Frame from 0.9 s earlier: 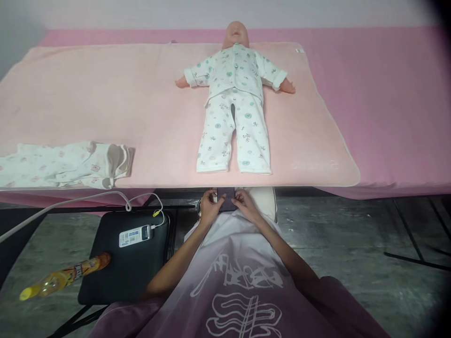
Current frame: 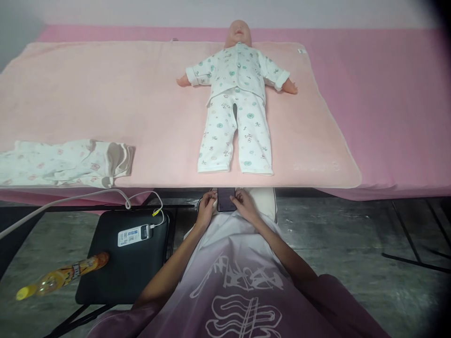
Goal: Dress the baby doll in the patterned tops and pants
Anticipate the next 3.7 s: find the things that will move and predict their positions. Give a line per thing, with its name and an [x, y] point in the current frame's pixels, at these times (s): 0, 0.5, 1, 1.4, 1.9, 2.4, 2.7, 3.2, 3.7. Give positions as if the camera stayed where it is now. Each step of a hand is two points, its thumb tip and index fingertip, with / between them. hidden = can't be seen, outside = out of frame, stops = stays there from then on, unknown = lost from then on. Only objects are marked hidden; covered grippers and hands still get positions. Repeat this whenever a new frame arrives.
right hand: [232, 197]/[236, 199] [231, 198]/[236, 199] [233, 197]/[236, 199] [235, 199]/[236, 199] [234, 198]/[236, 199] [238, 196]/[237, 199] [253, 202]/[252, 206] [267, 123]/[275, 125] [226, 58]/[249, 63]

